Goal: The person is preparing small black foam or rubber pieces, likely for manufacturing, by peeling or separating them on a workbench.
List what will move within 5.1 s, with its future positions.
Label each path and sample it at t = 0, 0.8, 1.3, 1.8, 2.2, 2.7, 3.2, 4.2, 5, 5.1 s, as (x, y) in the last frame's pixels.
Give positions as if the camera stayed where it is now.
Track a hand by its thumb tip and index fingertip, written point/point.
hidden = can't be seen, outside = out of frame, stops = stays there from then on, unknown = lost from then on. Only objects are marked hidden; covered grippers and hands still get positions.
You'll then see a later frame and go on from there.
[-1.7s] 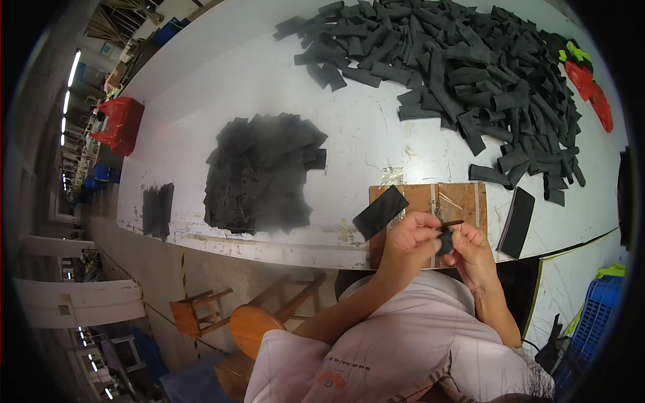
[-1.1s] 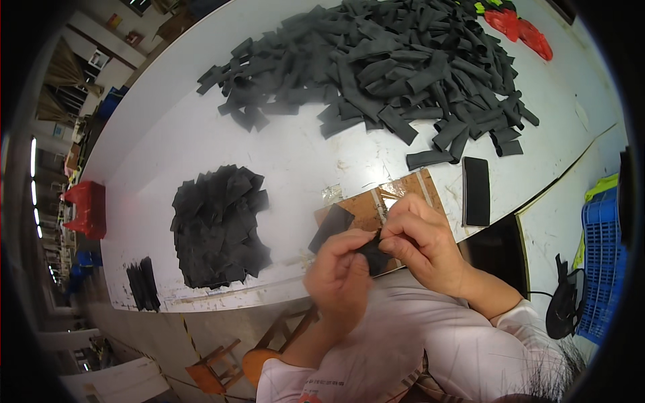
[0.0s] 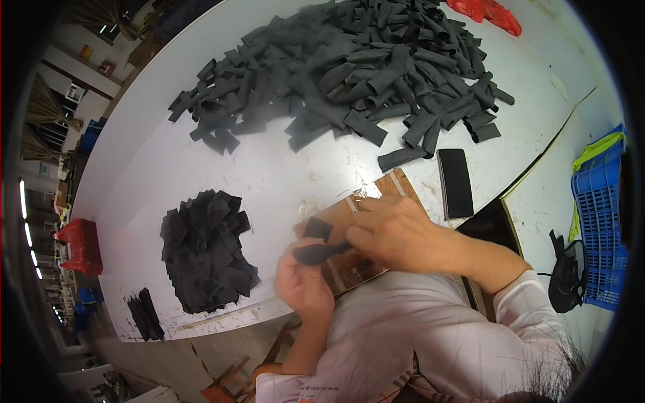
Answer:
black fabric sleeve: (317, 253) (363, 235) (363, 237) (341, 242) hidden hidden hidden hidden hidden hidden
black fabric sleeve: (316, 231) (316, 231) (316, 231) (316, 231) (305, 235) (356, 272) (361, 264) (336, 241) (380, 275) (380, 259)
left hand: (314, 259)/(311, 251) (372, 244)/(370, 237) (366, 242)/(361, 237) (312, 246)/(312, 232) (301, 244)/(288, 238) (351, 271)/(345, 258) (347, 271)/(350, 270) (356, 256)/(350, 250) (373, 285)/(375, 256) (375, 271)/(373, 245)
right hand: (362, 250)/(361, 236) (369, 243)/(369, 242) (366, 240)/(365, 238) (371, 250)/(373, 245) (379, 75)/(383, 65) (358, 274)/(363, 266) (384, 263)/(379, 261) (373, 249)/(370, 246) (382, 259)/(385, 264) (383, 250)/(388, 253)

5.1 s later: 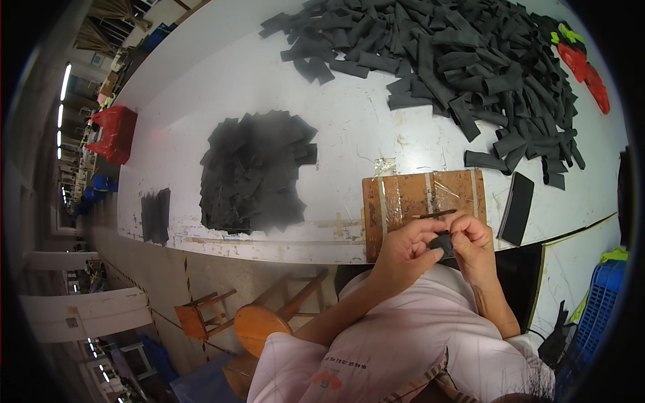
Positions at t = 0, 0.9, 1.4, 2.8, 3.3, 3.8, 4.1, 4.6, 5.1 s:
black fabric sleeve: (441, 245) (434, 220) (446, 223) (428, 214) (432, 220) (442, 223) (440, 219) (430, 220) hidden
left hand: (435, 255)/(443, 228) (404, 196)/(437, 174) (430, 220)/(426, 192) (441, 218)/(437, 206) (443, 222)/(444, 212) (444, 226)/(452, 214) (435, 221)/(438, 213) (405, 208)/(413, 206) (294, 159)/(264, 151)
right hand: (453, 236)/(454, 241) (443, 203)/(445, 211) (440, 201)/(440, 212) (438, 226)/(440, 222) (433, 223)/(428, 218) (437, 225)/(435, 219) (438, 221)/(440, 217) (433, 235)/(443, 233) (461, 136)/(458, 139)

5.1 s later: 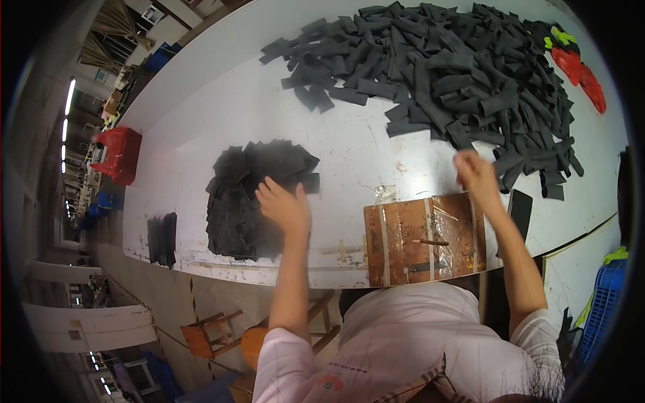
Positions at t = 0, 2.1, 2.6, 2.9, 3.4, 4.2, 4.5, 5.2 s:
bunch of flat black fabric sleeves: hidden (266, 167) (379, 207) (376, 217) stops
black fabric sleeve: hidden hidden hidden hidden (274, 150) (407, 270) (432, 269) (431, 273)
small stack of black fabric sleeves: hidden (296, 162) (331, 157) stops
left hand: (297, 187)/(267, 180) (266, 159)/(257, 162) (389, 219)/(370, 199) (294, 169)/(284, 166) (278, 156)/(274, 151) (405, 293)/(394, 258) (399, 301)/(396, 273) (409, 294)/(416, 286)

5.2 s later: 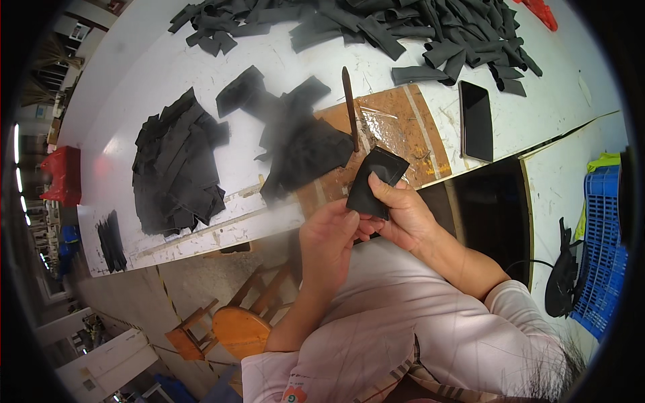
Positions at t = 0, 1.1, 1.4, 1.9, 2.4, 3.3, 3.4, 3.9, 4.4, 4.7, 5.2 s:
black fabric sleeve: (376, 182) (375, 172) (372, 173) (373, 167) (359, 170) (362, 186) (357, 181) (373, 229) (359, 193) (339, 207) (310, 86)
left hand: (352, 215)/(360, 203) (346, 208)/(349, 204) (353, 209)/(351, 193) (355, 202)/(353, 193) (343, 197)/(339, 194) (359, 204)/(352, 180) (351, 194)/(342, 175) (369, 234)/(373, 191) (345, 187)/(338, 176) (309, 150)/(315, 126) (285, 78)/(285, 77)
right hand: (374, 173)/(365, 186) (367, 182)/(360, 185) (367, 178)/(360, 188) (368, 176)/(362, 186) (374, 206)/(383, 197) (369, 189)/(369, 189) (367, 190)/(367, 191) (376, 194)/(371, 201) (368, 178)/(374, 181) (357, 124)/(375, 141) (319, 62)/(334, 94)

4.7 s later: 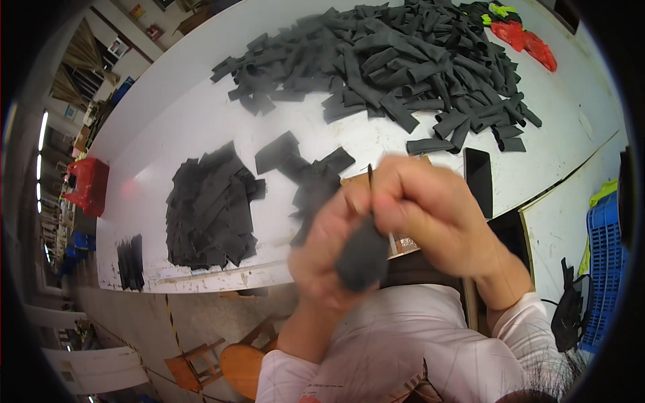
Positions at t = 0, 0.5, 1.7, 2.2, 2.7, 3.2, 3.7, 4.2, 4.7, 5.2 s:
black fabric sleeve: (363, 255) (343, 166) (377, 183) (364, 194) (350, 188) (375, 180) (372, 188) (377, 194) (360, 198) (353, 203)
left hand: (346, 218)/(350, 203) (324, 157)/(325, 157) (361, 183)/(352, 159) (352, 199)/(359, 178) (348, 190)/(348, 182) (381, 186)/(379, 172) (375, 186)/(373, 175) (360, 184)/(360, 171) (339, 180)/(340, 175) (325, 184)/(326, 185)
right hand: (377, 205)/(387, 214) (351, 148)/(360, 173) (361, 164)/(370, 179) (367, 180)/(373, 191) (371, 199)/(378, 185) (372, 201)/(380, 195) (373, 208)/(375, 197) (373, 208)/(381, 197) (370, 208)/(372, 196) (374, 212)/(387, 204)

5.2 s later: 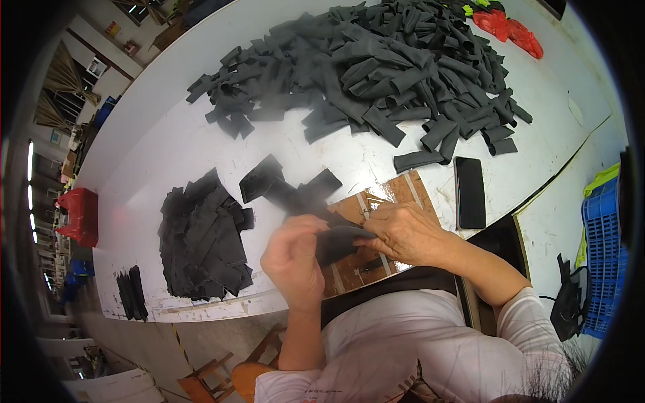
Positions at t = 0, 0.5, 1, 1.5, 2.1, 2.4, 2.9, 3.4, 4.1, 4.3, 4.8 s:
small stack of black fabric sleeves: (261, 178) (261, 178) (260, 177) (292, 231) (300, 227) stops
black fabric sleeve: hidden hidden hidden hidden (363, 279) (368, 294) (359, 266) (350, 243) (367, 274) (358, 267) (354, 219)
left hand: (309, 233)/(311, 231) (324, 231)/(325, 230) (252, 184)/(244, 179) (290, 250)/(287, 228) (305, 246)/(306, 231) (340, 279)/(342, 274) (354, 267)/(350, 266) (349, 266)/(342, 254) (357, 278)/(356, 258) (346, 262)/(342, 247) (334, 222)/(345, 205)
right hand: (364, 244)/(376, 233) (365, 245)/(372, 236) (379, 109)/(385, 117) (333, 264)/(339, 255) (354, 266)/(373, 262) (357, 284)/(356, 273) (366, 268)/(366, 262) (367, 269)/(370, 270) (373, 260)/(375, 259) (368, 251)/(372, 248) (364, 208)/(369, 224)

